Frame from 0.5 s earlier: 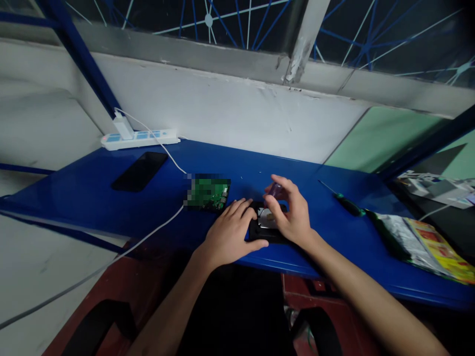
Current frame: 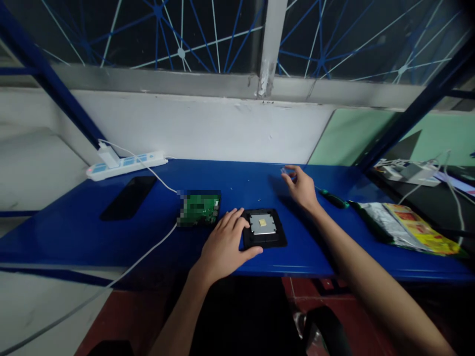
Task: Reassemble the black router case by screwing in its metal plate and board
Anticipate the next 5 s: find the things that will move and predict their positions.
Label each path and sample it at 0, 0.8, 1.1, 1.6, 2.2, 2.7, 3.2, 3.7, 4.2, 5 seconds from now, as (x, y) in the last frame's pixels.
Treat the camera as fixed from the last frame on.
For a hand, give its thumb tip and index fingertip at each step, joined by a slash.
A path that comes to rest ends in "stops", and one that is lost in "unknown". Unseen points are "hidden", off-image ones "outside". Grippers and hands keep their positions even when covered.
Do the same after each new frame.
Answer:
small red and clear-handled screwdriver: (287, 175) (291, 186) stops
black router cover with metal plate: (264, 227) (271, 230) (277, 231) (327, 238) (332, 231) stops
green circuit board: (200, 209) (200, 209) (200, 209) (200, 209) (200, 209) (202, 210) (246, 228) (258, 220) stops
black router case shell: (200, 212) (200, 212) (200, 212) (200, 212) (200, 212) (203, 213) (247, 231) (259, 224) stops
left hand: (259, 248)/(247, 230) (256, 247)/(247, 230) (256, 247)/(247, 230) (310, 255)/(293, 230) (247, 225)/(243, 205) (203, 230)/(206, 191) (249, 252)/(245, 203) (261, 242)/(250, 196) (257, 246)/(245, 196) (255, 246)/(246, 197)
right hand: (282, 174)/(285, 168) (296, 176)/(298, 170) (324, 172)/(321, 168) (325, 171)/(318, 170) (322, 171)/(316, 171) (316, 175)/(311, 174) (317, 175)/(312, 174) (316, 175)/(310, 174) (284, 212)/(283, 200) (273, 252)/(272, 219)

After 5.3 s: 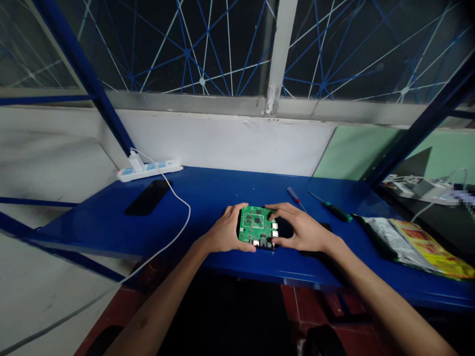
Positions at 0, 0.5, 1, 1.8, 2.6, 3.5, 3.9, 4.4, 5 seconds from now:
green circuit board: (258, 225) (257, 224) (260, 219) (261, 208) (259, 210) (260, 211) (259, 212) (268, 211) (270, 212)
left hand: (254, 253)/(247, 204) (255, 253)/(246, 201) (254, 246)/(242, 194) (254, 228)/(250, 184) (252, 230)/(246, 189) (252, 231)/(247, 189) (258, 236)/(259, 190) (267, 233)/(276, 192) (276, 240)/(261, 184)
right hand: (274, 243)/(271, 224) (277, 236)/(273, 222) (281, 231)/(285, 218) (273, 236)/(273, 197) (272, 233)/(273, 195) (272, 232)/(273, 194) (270, 235)/(273, 195) (270, 241)/(283, 189) (270, 240)/(280, 188)

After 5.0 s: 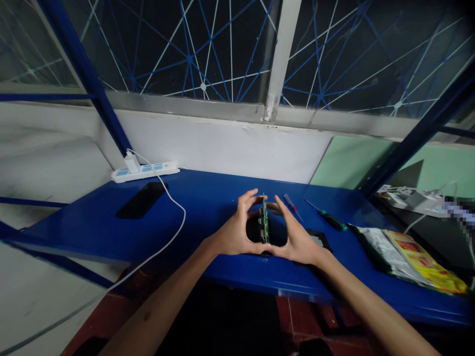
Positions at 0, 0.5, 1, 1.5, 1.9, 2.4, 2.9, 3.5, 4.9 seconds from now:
left hand: (270, 249)/(258, 191) (251, 236)/(245, 192) (250, 238)/(249, 199) (251, 239)/(249, 202) (250, 238)/(249, 201) (251, 238)/(249, 201) (251, 239)/(249, 201) (262, 243)/(270, 198) (257, 242)/(250, 194)
right hand: (265, 248)/(277, 196) (268, 239)/(280, 192) (268, 240)/(279, 193) (269, 240)/(279, 194) (268, 240)/(279, 194) (268, 240)/(278, 195) (269, 240)/(279, 194) (267, 238)/(280, 196) (265, 242)/(280, 194)

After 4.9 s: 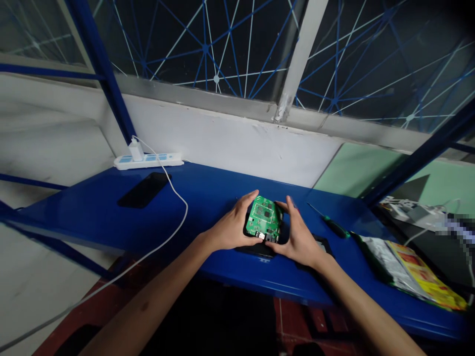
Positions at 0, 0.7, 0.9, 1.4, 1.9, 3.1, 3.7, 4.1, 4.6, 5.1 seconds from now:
green circuit board: (263, 219) (263, 222) (262, 223) (263, 224) (263, 224) (262, 222) (263, 217) (260, 224) (258, 230) (257, 231)
black router case shell: (257, 248) (257, 248) (257, 248) (257, 248) (257, 248) (257, 248) (257, 248) (255, 241) (256, 236) (255, 236)
left hand: (260, 242)/(258, 193) (259, 244)/(262, 197) (260, 245)/(263, 199) (260, 245)/(261, 200) (260, 245)/(261, 201) (256, 242)/(257, 199) (251, 251)/(246, 197) (248, 263)/(248, 202) stops
right hand: (268, 243)/(288, 196) (268, 246)/(288, 199) (268, 246)/(287, 200) (268, 246)/(284, 200) (268, 246)/(283, 200) (280, 238)/(283, 199) (279, 234)/(288, 194) (279, 240)/(285, 197) (278, 246)/(278, 201) (278, 247)/(276, 201)

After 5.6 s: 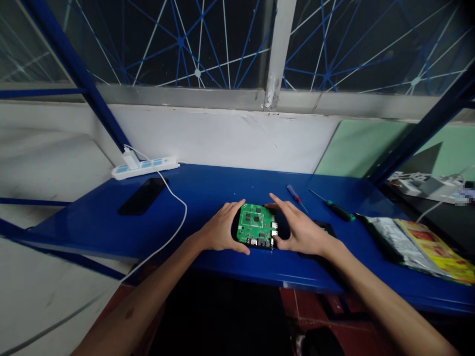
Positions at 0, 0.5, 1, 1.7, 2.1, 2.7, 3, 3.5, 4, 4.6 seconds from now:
black router cover with metal plate: (324, 231) (324, 231) (324, 231) (324, 231) (324, 231) (324, 231) (324, 231) (321, 243) (270, 186) (258, 194)
left hand: (248, 257)/(246, 201) (249, 259)/(247, 206) (250, 258)/(251, 208) (250, 258)/(250, 210) (250, 257)/(250, 218) (250, 257)/(250, 218) (250, 257)/(251, 218) (251, 257)/(252, 219) (249, 258)/(250, 208) (256, 217)/(257, 172)
right hand: (277, 238)/(270, 194) (277, 239)/(269, 196) (274, 237)/(265, 199) (273, 237)/(264, 201) (273, 236)/(264, 201) (300, 214)/(300, 186) (335, 251)/(325, 205) (337, 263)/(328, 213) (278, 209)/(293, 159) (262, 217)/(271, 172)

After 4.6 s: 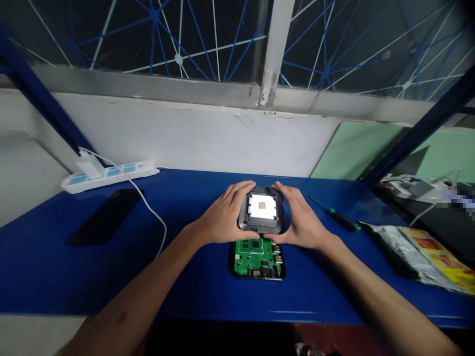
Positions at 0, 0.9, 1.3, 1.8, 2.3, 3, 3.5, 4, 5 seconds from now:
black router cover with metal plate: (262, 210) (259, 212) (258, 211) (258, 213) (258, 212) (258, 217) (259, 218) (256, 217) (256, 214)
left hand: (258, 237)/(258, 182) (252, 235)/(255, 188) (252, 234)/(256, 188) (251, 236)/(255, 189) (251, 236)/(255, 189) (256, 241)/(265, 193) (258, 241)/(271, 195) (260, 252)/(255, 183) (256, 246)/(250, 183)
right hand: (266, 237)/(277, 182) (267, 241)/(277, 185) (266, 237)/(275, 185) (265, 238)/(277, 185) (265, 239)/(277, 185) (263, 244)/(274, 189) (261, 249)/(274, 195) (259, 261)/(278, 192) (263, 244)/(278, 187)

